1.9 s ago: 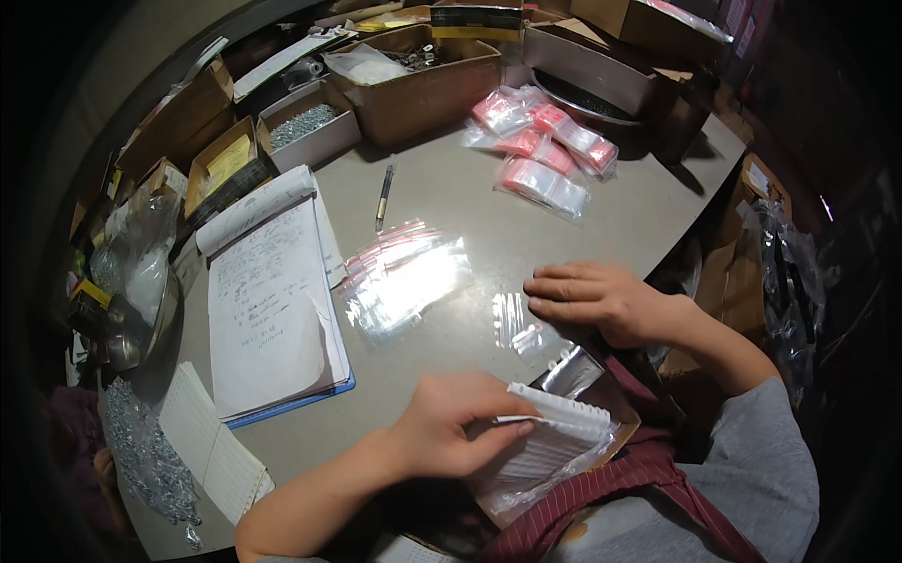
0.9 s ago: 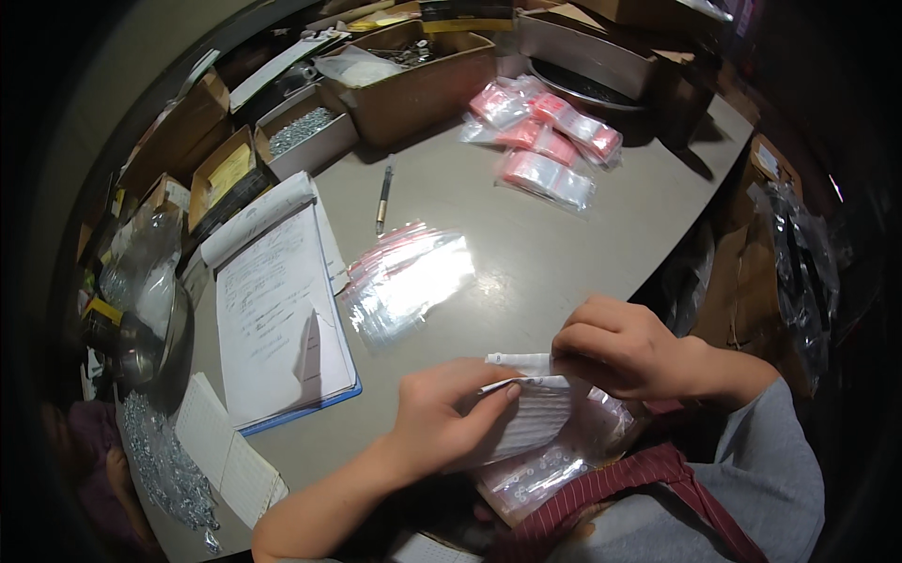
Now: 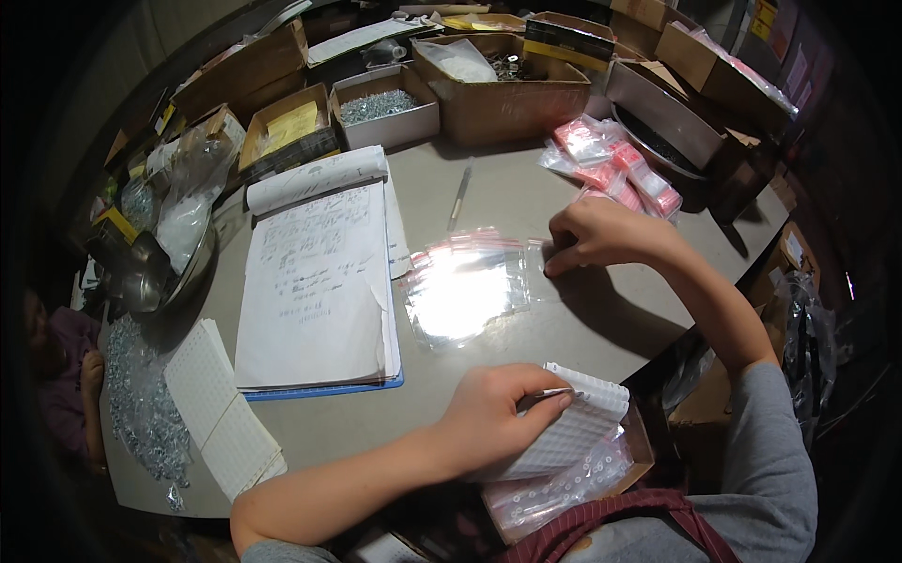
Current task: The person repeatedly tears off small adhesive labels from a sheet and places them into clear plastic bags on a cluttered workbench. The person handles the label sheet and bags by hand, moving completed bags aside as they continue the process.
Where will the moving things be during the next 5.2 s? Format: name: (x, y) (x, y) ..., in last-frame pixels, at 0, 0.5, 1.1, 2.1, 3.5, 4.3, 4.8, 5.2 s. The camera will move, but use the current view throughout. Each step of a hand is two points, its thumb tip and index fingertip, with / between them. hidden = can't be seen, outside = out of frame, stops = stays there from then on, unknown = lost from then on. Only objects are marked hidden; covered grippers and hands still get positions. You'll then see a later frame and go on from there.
small clear zip bag: (544, 273) (581, 278) (633, 285) (627, 287) hidden hidden hidden hidden
small clear zip bag: (505, 279) (507, 267) (580, 281) (580, 281) (571, 278) hidden hidden hidden
small clear zip bag: hidden hidden (552, 288) (552, 288) (552, 288) (553, 295) (576, 278) (553, 293)
left hand: (566, 405)/(566, 388) (567, 404)/(566, 390) (554, 397)/(555, 381) (537, 383)/(537, 373) (553, 397)/(550, 382) (555, 406)/(551, 394) (559, 399)/(556, 386) (551, 386)/(550, 379)
right hand: (550, 267)/(564, 249) (509, 271)/(516, 253) (619, 342)/(615, 326) (630, 292)/(634, 282) (590, 283)/(595, 269) (575, 324)/(564, 291) (591, 273)/(590, 254) (574, 287)/(573, 268)

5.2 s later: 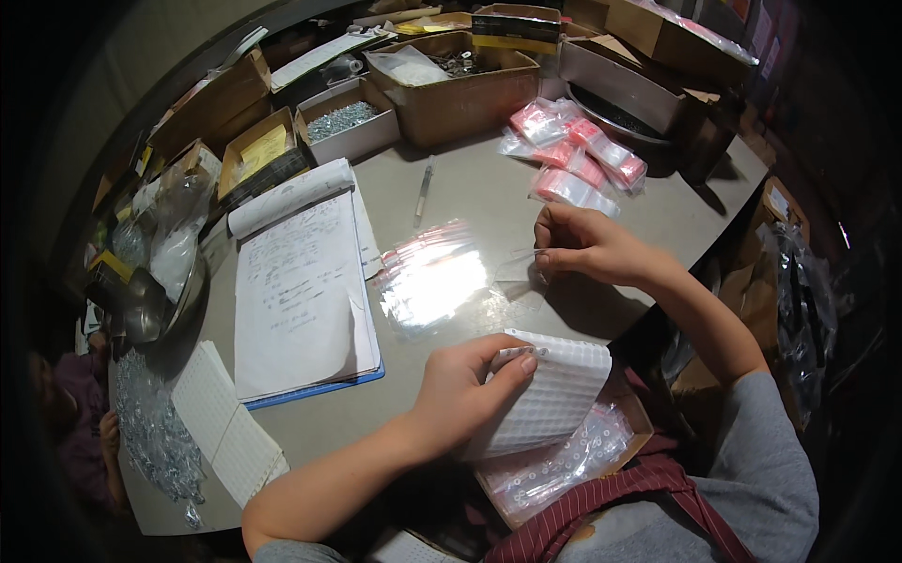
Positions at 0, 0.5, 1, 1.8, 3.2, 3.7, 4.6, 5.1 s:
small clear zip bag: (524, 274) (521, 297) (520, 295) (526, 300) (526, 300) hidden hidden hidden
small clear zip bag: hidden hidden hidden (534, 281) (514, 289) (511, 290) (517, 284) (518, 282)
left hand: (528, 363)/(528, 357) (521, 353)/(524, 345) (531, 371)/(532, 356) (533, 377)/(538, 357) (536, 394)/(554, 374) stops
right hand: (543, 266)/(541, 248) (569, 349)/(547, 324) (549, 306)/(537, 273) (561, 259)/(551, 231) (539, 301)/(536, 294) (519, 299)/(519, 294) (556, 360)/(542, 338) (534, 288)/(532, 275)

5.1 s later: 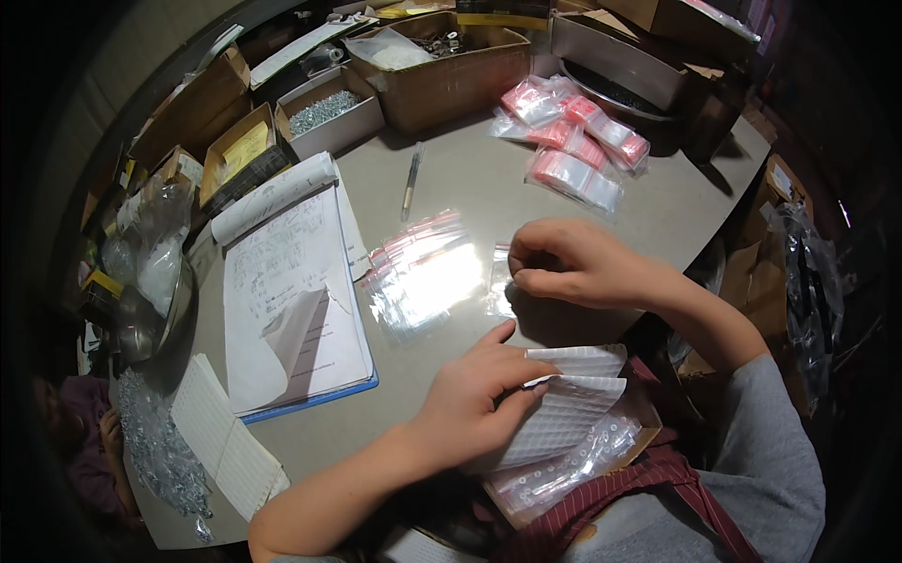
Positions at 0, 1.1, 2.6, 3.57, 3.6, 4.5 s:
white adhesive label sheet: (560, 405) (544, 399) (547, 392) (539, 390) (540, 391) (548, 392)
small clear zip bag: hidden hidden (548, 258) (548, 258) (548, 258) (483, 251)
left hand: (535, 391)/(551, 374) (496, 375)/(507, 363) (519, 380)/(526, 353) (513, 359)/(517, 343) (514, 358)/(517, 341) (537, 376)/(542, 358)
right hand: (531, 284)/(528, 269) (617, 369)/(596, 332) (604, 333)/(590, 317) (612, 338)/(598, 322) (612, 331)/(600, 313) (502, 268)/(505, 252)

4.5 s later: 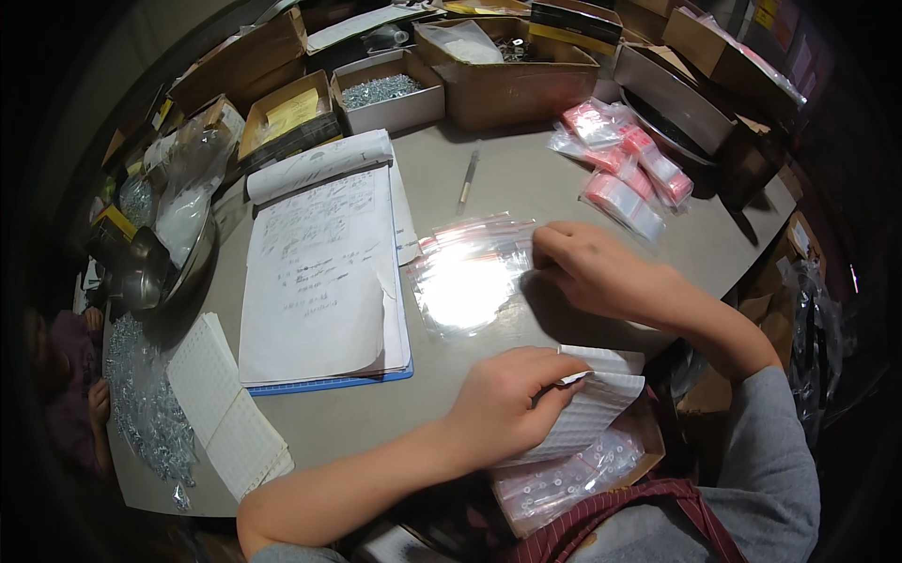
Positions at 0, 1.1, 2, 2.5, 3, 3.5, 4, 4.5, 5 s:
small clear zip bag: (537, 258) hidden (606, 269) (606, 269) (626, 264) (623, 261) (632, 259) hidden hidden
small clear zip bag: hidden (513, 256) (576, 271) (576, 271) (576, 271) (576, 271) (576, 271) (576, 271) (594, 267)
small clear zip bag: hidden hidden hidden hidden hidden (527, 252) (527, 252) (527, 252) (551, 256)
left hand: (573, 388)/(580, 370) (575, 382)/(579, 363) (563, 360)/(539, 388) (553, 366)/(549, 374) (565, 374)/(554, 380) (566, 372)/(563, 363) (564, 368)/(568, 359) (568, 374)/(563, 374) (571, 383)/(569, 375)
right hand: (547, 278)/(553, 263) (533, 266)/(504, 244) (590, 353)/(585, 331) (629, 282)/(627, 268) (621, 265)/(622, 251) (603, 263)/(610, 247) (599, 361)/(592, 337) (565, 258)/(568, 250) (566, 248)/(581, 224)

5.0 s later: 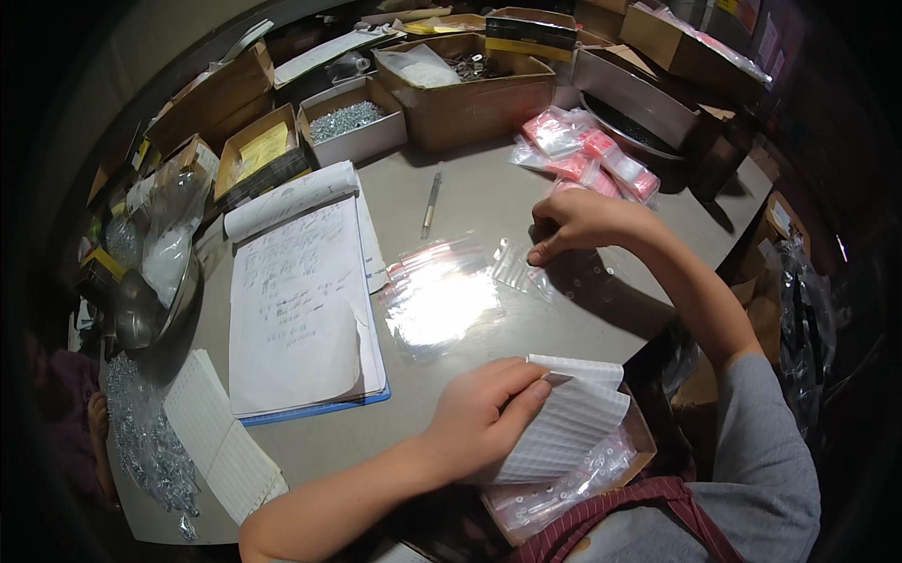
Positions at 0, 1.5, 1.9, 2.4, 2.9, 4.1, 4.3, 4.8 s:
white adhesive label sheet: (558, 421) (534, 427) (539, 415) (542, 416) (541, 418) (552, 411) (561, 416) (575, 429)
left hand: (545, 392)/(544, 384) (498, 373)/(502, 361) (512, 372)/(517, 361) (515, 383)/(517, 362) (533, 385)/(525, 363) (513, 387)/(513, 378) (518, 419)/(539, 402) (529, 427)/(559, 413)
right hand: (536, 259)/(550, 234) (571, 369)/(561, 368) (568, 384)/(562, 355) (570, 378)/(545, 336) (565, 388)/(548, 359) (628, 322)/(617, 331) (580, 365)/(549, 372) (587, 394)/(567, 409)

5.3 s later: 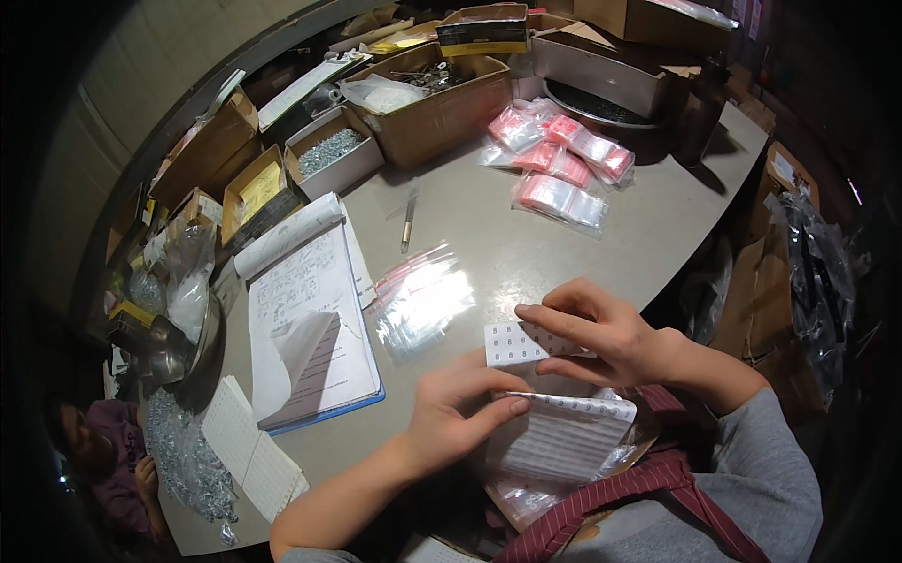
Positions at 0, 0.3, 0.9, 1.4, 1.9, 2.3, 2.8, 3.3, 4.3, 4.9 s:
white adhesive label sheet: (555, 415) (553, 420) (545, 413) (538, 415) (534, 401) (539, 408) (531, 412) (528, 404) (533, 407) (537, 448)
small clear zip bag: hidden hidden hidden hidden hidden hidden hidden hidden (523, 270) (524, 300)
left hand: (522, 408)/(524, 392) (519, 404)/(521, 388) (515, 400)/(518, 383) (511, 397)/(514, 379) (496, 378)/(501, 364) (500, 390)/(505, 375) (494, 388)/(505, 371) (502, 373)/(505, 358) (519, 379)/(520, 362) (534, 423)/(539, 412)
right hand: (552, 363)/(525, 309) (549, 376)/(520, 345) (560, 377)/(536, 357) (555, 371)/(527, 354) (572, 355)/(561, 342) (572, 354)/(571, 354) (586, 349)/(569, 330) (588, 341)/(571, 324) (531, 257)/(553, 256) (580, 297)/(586, 268)

